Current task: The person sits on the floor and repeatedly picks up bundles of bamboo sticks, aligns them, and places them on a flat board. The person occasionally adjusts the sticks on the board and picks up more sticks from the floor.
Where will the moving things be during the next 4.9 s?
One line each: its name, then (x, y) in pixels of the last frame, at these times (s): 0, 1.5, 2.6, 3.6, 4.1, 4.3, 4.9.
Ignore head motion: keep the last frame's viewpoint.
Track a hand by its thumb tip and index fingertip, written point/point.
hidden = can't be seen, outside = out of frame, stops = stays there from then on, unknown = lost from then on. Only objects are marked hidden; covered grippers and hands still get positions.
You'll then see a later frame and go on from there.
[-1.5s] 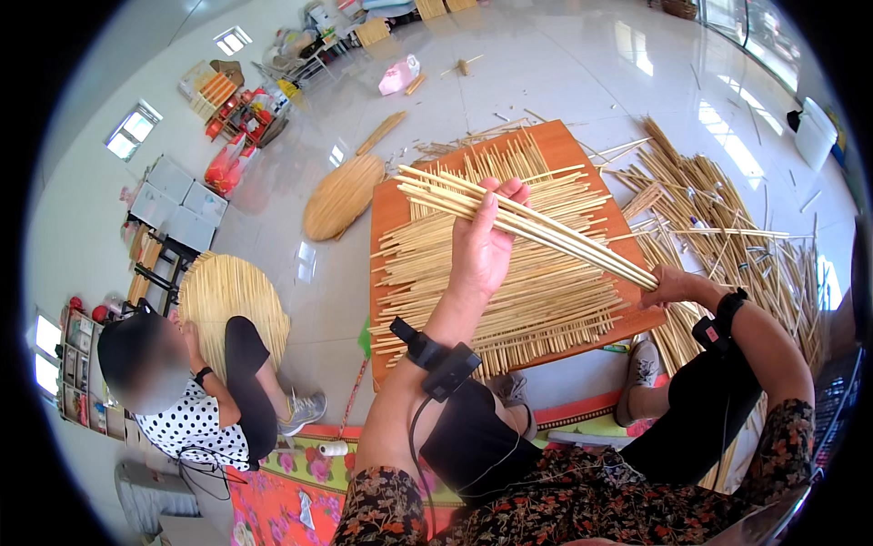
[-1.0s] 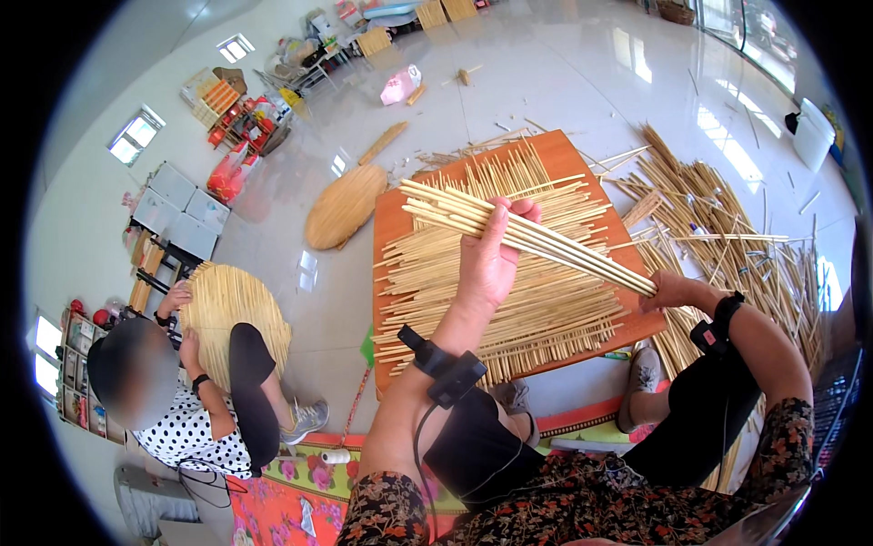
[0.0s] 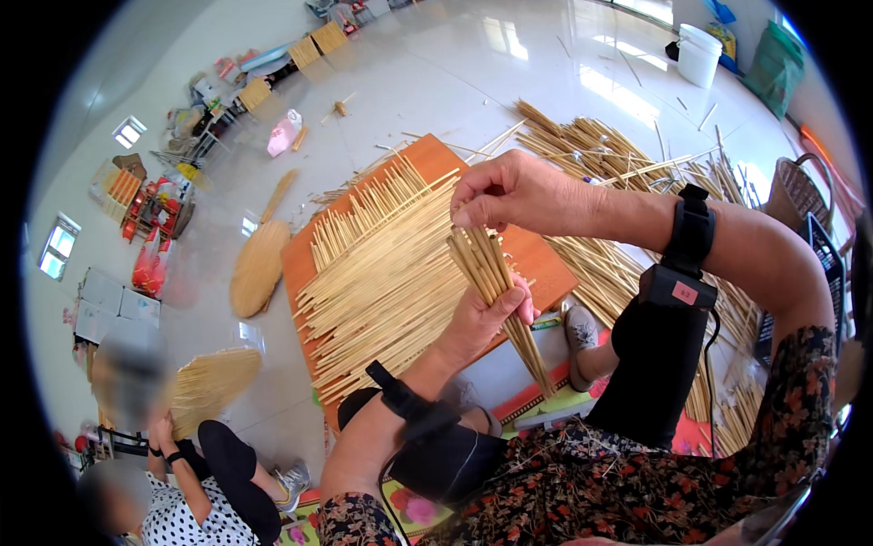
small bundle of bamboo sticks: (502, 293) (488, 309) (508, 309) (487, 301) (488, 329) (483, 329) (495, 328)
left hand: (520, 287)/(528, 297) (502, 293)/(508, 296) (530, 300)/(539, 303) (535, 302)/(532, 300) (523, 326)/(515, 327) (518, 325)/(516, 334) (527, 328)/(525, 340)

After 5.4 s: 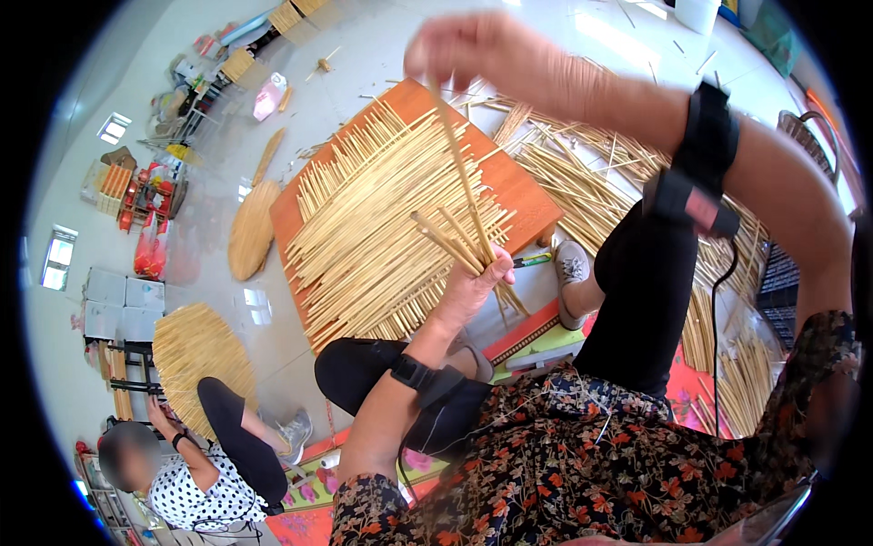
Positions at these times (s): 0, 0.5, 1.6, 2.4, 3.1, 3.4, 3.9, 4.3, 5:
small bundle of bamboo sticks: (472, 262) (474, 252) (375, 190) (342, 154) (367, 164) (363, 165) (361, 174) (357, 177) (362, 158)
single long bamboo stick: (467, 191) (584, 34) hidden hidden hidden hidden hidden hidden hidden
left hand: (515, 259)/(514, 267) (507, 256)/(507, 265) (292, 187)/(310, 185) (370, 206)/(386, 204) (442, 244)/(436, 223) (442, 244)/(438, 221) (439, 256)/(434, 232) (440, 258)/(435, 236) (429, 281)/(426, 267)

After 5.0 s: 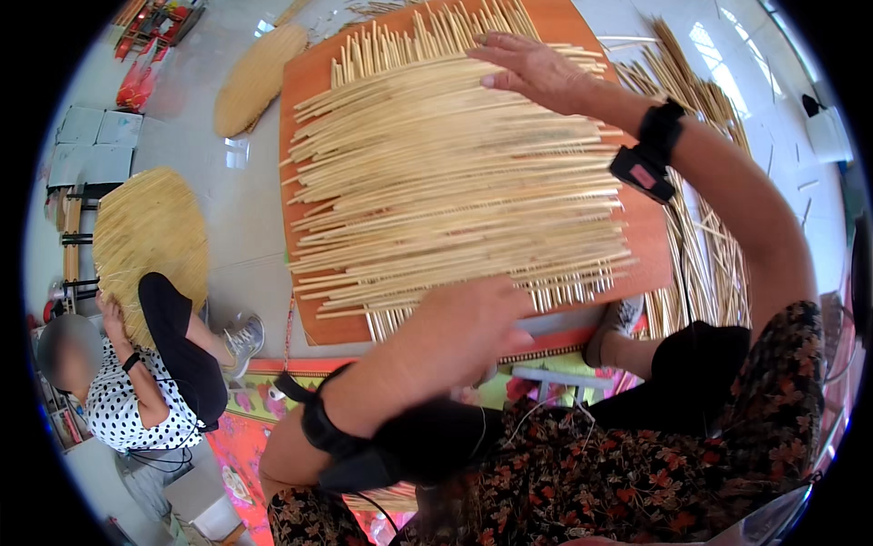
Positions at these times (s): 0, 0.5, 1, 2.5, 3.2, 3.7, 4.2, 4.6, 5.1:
left hand: (520, 336)/(521, 310) (402, 170)/(393, 150) (408, 82)/(388, 59) unknown
right hand: (486, 88)/(476, 55) (602, 452)/(606, 428) (586, 393)/(588, 379) (596, 399)/(604, 387) (596, 399)/(602, 384) (595, 397)/(602, 384) (593, 395)/(600, 385) (594, 394)/(600, 382) (603, 389)/(593, 367)

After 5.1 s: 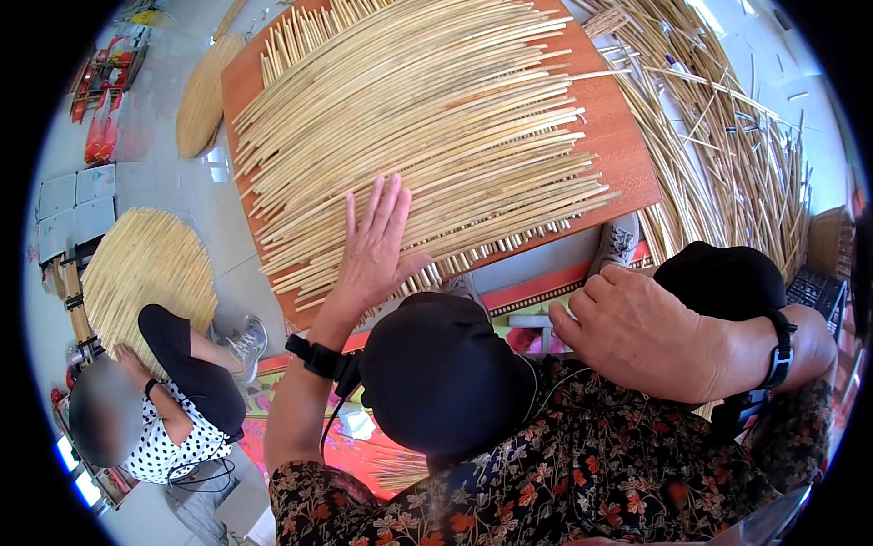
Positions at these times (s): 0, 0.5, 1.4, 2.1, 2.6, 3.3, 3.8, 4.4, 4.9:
right hand: (593, 336)/(577, 310) (589, 332)/(580, 312) (581, 324)/(580, 306) (574, 339)/(576, 323) (578, 339)/(578, 323) (577, 348)/(576, 327) (586, 325)/(601, 305) (774, 268)/(782, 254) (665, 409)/(677, 406)

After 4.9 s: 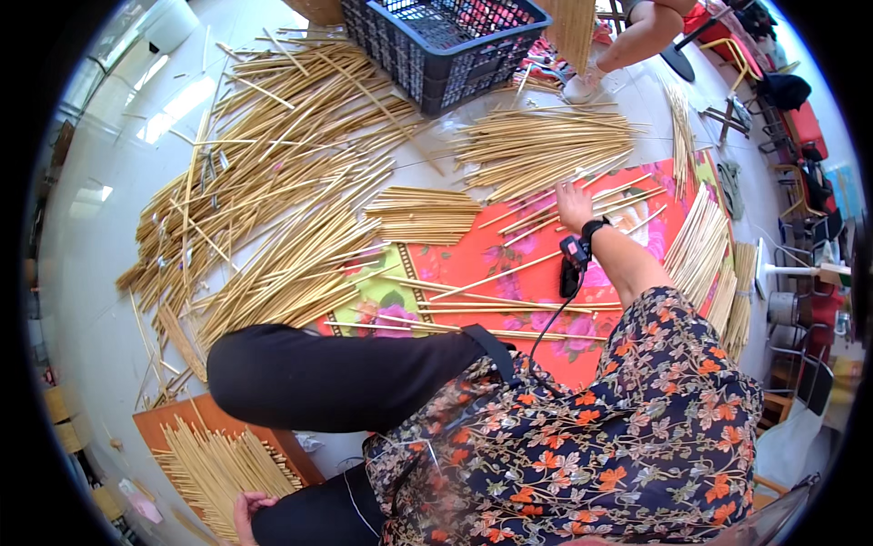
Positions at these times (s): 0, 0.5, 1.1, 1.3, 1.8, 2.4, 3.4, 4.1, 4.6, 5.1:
thick bundle of bamboo sticks: (573, 205) (567, 199) (550, 174) (552, 176) (555, 213) (476, 158) (289, 181) (76, 259) (157, 538) (219, 512)
left hand: (240, 496)/(264, 499) (224, 515)/(250, 518) (225, 538)/(246, 544) (223, 530)/(245, 537) (215, 524)/(236, 531) (225, 515)/(244, 520) (232, 505)/(252, 511) (198, 519)/(179, 481) (166, 541)/(144, 499) (233, 504)/(234, 503)
right hand: (562, 206)/(560, 188) (556, 203)/(552, 180) (534, 172)/(531, 167) (536, 179)/(533, 175) (539, 211)/(535, 206) (459, 167)/(452, 160) (280, 216)/(280, 212) (138, 326)/(134, 321) (249, 526)/(246, 519) (294, 491)/(289, 486)

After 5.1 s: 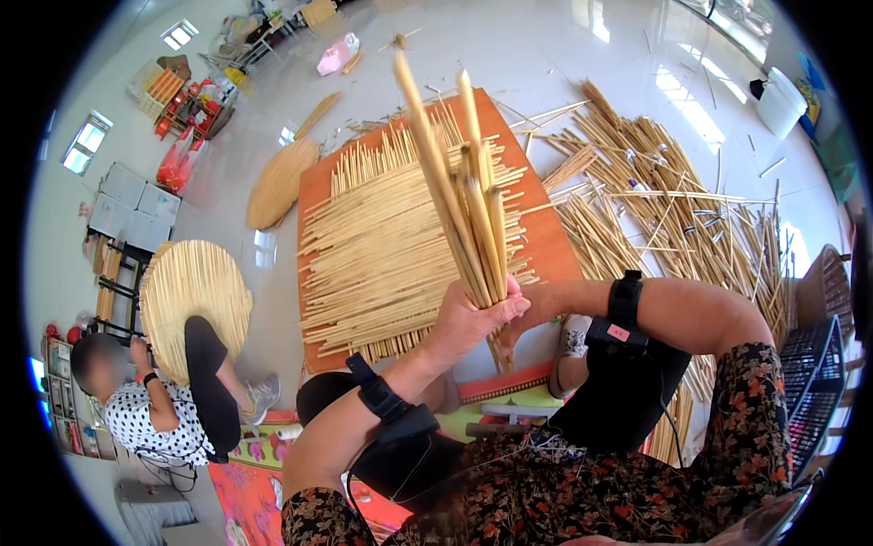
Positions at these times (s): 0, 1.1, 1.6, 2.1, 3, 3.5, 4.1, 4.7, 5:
thick bundle of bamboo sticks: (477, 253) (505, 311) (435, 274) (373, 240) (442, 250) (447, 253) (454, 254) (468, 261) (451, 273)
pair of bamboo sticks: hidden hidden hidden hidden hidden hidden (489, 260) (500, 264) (513, 262)
left hand: (523, 302)/(517, 297) (528, 345)/(522, 339) (471, 294)/(474, 291) (408, 254)/(413, 258) (480, 280)/(485, 288) (471, 273)/(487, 294) (482, 276)/(504, 288) (501, 289)/(509, 294) (485, 290)/(486, 289)
right hand: (505, 356)/(486, 334) (515, 380)/(498, 351) (508, 388)/(504, 357) (451, 357)/(454, 339) (433, 175)/(439, 166) (443, 173)/(443, 174) (455, 163)/(450, 158) (457, 161)/(464, 171) (524, 121)/(526, 118)

